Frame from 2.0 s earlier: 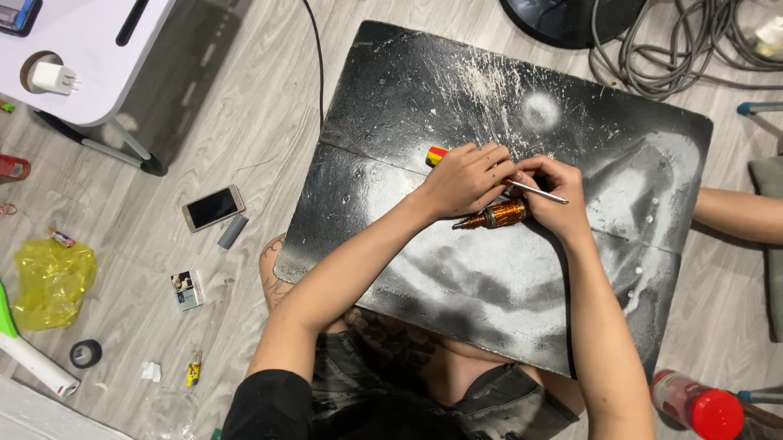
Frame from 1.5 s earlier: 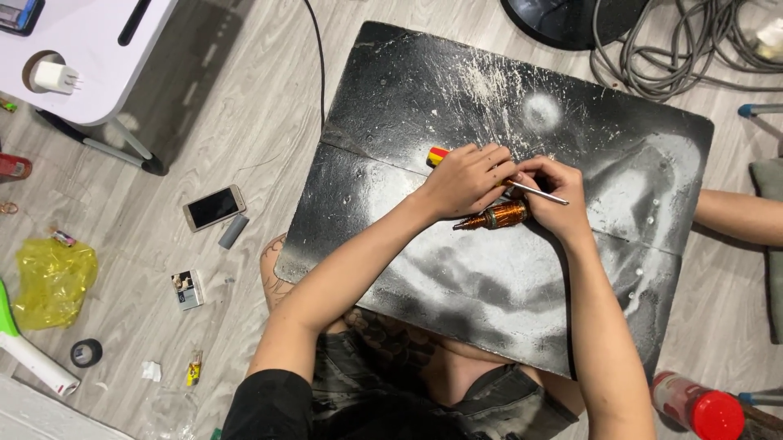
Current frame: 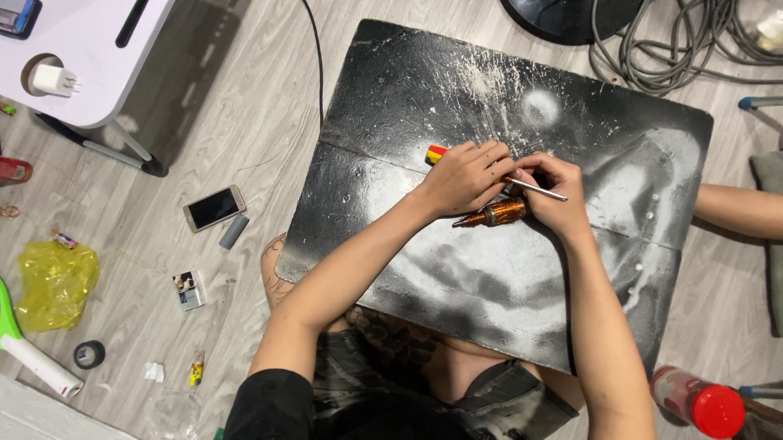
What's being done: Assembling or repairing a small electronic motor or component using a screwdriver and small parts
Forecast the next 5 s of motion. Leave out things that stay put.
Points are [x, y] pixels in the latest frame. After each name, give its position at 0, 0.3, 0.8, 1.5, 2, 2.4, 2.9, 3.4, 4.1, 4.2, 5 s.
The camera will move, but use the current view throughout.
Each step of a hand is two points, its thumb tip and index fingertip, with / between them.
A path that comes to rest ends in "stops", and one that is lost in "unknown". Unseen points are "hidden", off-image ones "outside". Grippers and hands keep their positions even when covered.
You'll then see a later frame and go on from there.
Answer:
red and yellow screwdriver: [497, 175] [507, 164] [509, 170] [504, 167] [500, 176] [498, 164] [512, 166] [503, 161] [508, 168] stops
tattoo machine with orange grip: [509, 209] [514, 209] [525, 210] [516, 201] [518, 201] [528, 210] [521, 210] stops
left hand: [505, 179]/[510, 164] [520, 173]/[521, 163] [523, 178]/[517, 168] [511, 171]/[509, 165] [513, 179]/[514, 171] [507, 173]/[511, 158] [513, 172]/[521, 158] [510, 169]/[516, 154] [510, 175]/[517, 160] [510, 175]/[520, 161] [500, 170]/[510, 161]
right hand: [514, 169]/[513, 169] [516, 170]/[518, 170] [517, 176]/[522, 175] [516, 167]/[520, 173] [518, 166]/[521, 169] [516, 171]/[520, 172] [515, 169]/[524, 182] [514, 168]/[518, 178] [514, 175]/[515, 178] stops

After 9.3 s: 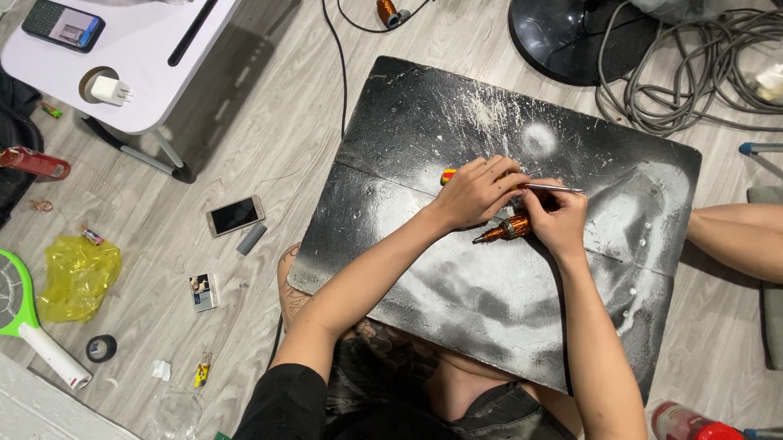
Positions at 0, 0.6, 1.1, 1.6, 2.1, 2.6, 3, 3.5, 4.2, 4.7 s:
left hand: [522, 190]/[525, 179] [520, 189]/[523, 179] [519, 190]/[522, 179] [519, 191]/[524, 180] [519, 188]/[524, 178] [517, 200]/[525, 187] [516, 195]/[530, 184] [517, 201]/[516, 196] [523, 193]/[528, 185] [521, 193]/[528, 183]
right hand: [521, 191]/[520, 189] [519, 191]/[518, 191] [519, 192]/[518, 192] [520, 192]/[519, 190] [518, 193]/[517, 194] [524, 195]/[525, 192] [531, 185]/[532, 187] [534, 183]/[534, 183] [532, 184]/[531, 185] [528, 183]/[529, 186]

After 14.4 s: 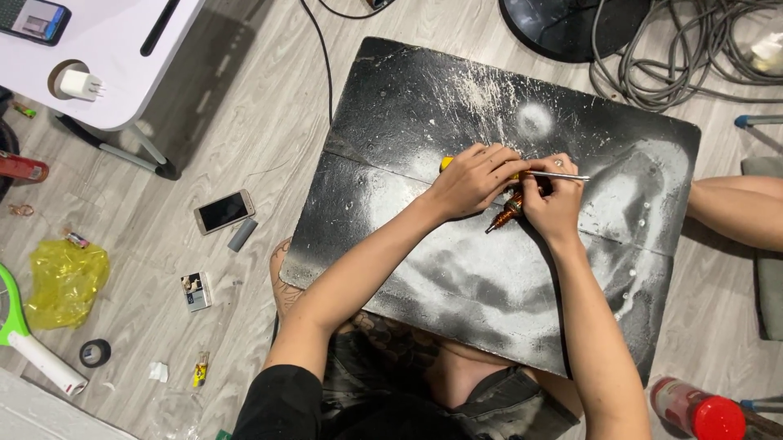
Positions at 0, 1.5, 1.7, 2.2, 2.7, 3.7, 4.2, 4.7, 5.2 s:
tattoo machine with orange grip: [516, 203] [515, 202] [515, 202] [515, 204] [523, 211] [530, 217] [524, 206] [527, 184] [518, 178]
left hand: [518, 180]/[526, 167] [518, 177]/[525, 165] [517, 178]/[525, 165] [522, 180]/[532, 166] [515, 178]/[511, 168] [522, 178]/[518, 171] [508, 171]/[516, 160] stops

